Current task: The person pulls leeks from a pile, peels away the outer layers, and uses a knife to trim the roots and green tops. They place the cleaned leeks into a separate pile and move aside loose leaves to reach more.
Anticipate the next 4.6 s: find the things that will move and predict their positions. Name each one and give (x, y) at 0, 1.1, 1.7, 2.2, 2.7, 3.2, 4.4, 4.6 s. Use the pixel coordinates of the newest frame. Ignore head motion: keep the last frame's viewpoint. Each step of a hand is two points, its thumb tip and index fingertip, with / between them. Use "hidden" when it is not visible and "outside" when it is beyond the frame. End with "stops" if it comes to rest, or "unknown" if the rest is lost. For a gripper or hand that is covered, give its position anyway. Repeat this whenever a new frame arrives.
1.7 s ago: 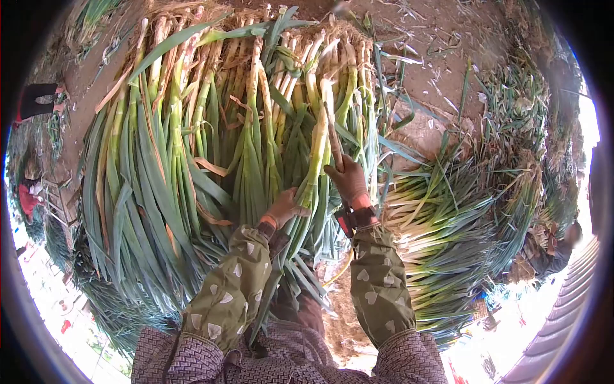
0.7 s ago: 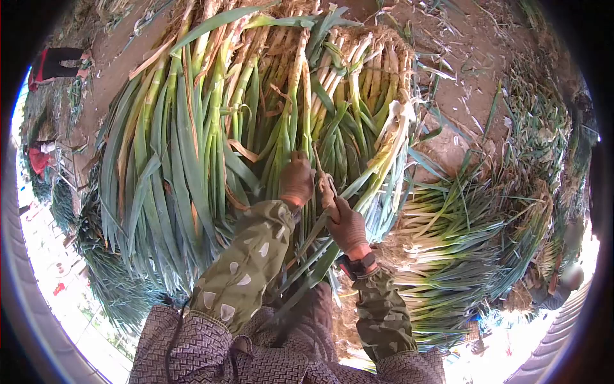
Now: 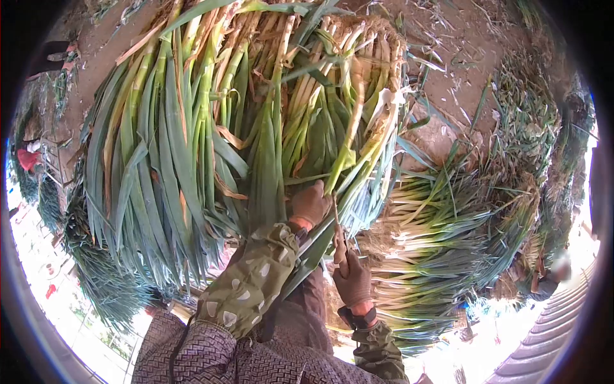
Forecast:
wooden-handled knife: (339, 235) (350, 152) (373, 125) (318, 189) (329, 237) (327, 214) (353, 124) (359, 113)
slender leek: (341, 163) (332, 153) (346, 156) stops
long leek: (270, 120) (270, 120) (270, 120) (288, 131) (328, 167) (321, 167) (338, 149) (338, 151)
left hand: (333, 196)/(320, 189) (330, 185)/(315, 180) (328, 176)/(313, 160) (290, 164)/(280, 156) (311, 195)/(307, 193) (312, 183)/(310, 187) stops
right hand: (337, 266)/(344, 252) (348, 173)/(355, 170) (361, 147)/(366, 142) (314, 221)/(320, 205) (327, 269)/(333, 252) (323, 242)/(331, 229) (345, 145)/(353, 143) (351, 131)/(358, 133)

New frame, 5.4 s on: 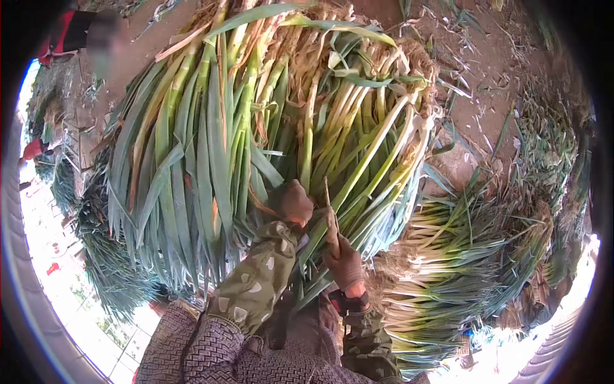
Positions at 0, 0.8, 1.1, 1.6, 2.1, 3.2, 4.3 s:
wooden-handled knife: (331, 221) (349, 234) (350, 215) (367, 161) (386, 122) (367, 167) (355, 179)
leek with curved white stem: (306, 163) (345, 178) (347, 176) (354, 163) (355, 159) (354, 162) (389, 177)
left hand: (309, 196)/(298, 187) (335, 202)/(326, 178) (336, 201)/(333, 179) (336, 201)/(333, 179) (338, 206)/(332, 183) (340, 195)/(336, 177) (334, 157)/(324, 141)
right hand: (327, 251)/(334, 236) (345, 262)/(354, 249) (348, 243)/(355, 233) (362, 180)/(369, 177) (377, 141)/(385, 140) (363, 186)/(369, 185) (349, 204)/(357, 194)

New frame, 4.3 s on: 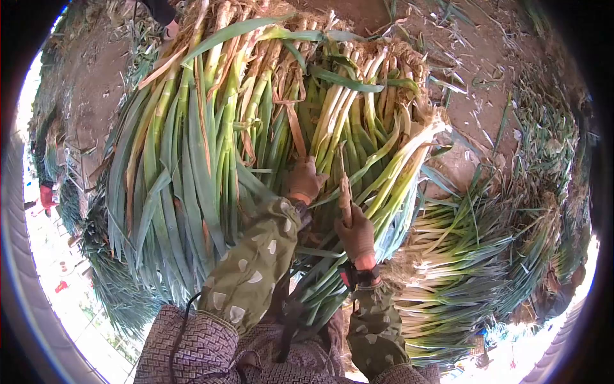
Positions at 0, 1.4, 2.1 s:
wooden-handled knife: (344, 192) (363, 225) (404, 233)
bunch of leeks: (321, 154) (347, 194) (304, 105)
left hand: (324, 170)/(313, 155) (337, 222)/(327, 212) (296, 82)/(290, 74)
right hand: (339, 218)/(347, 208) (354, 261)/(364, 239) (381, 271)/(387, 258)

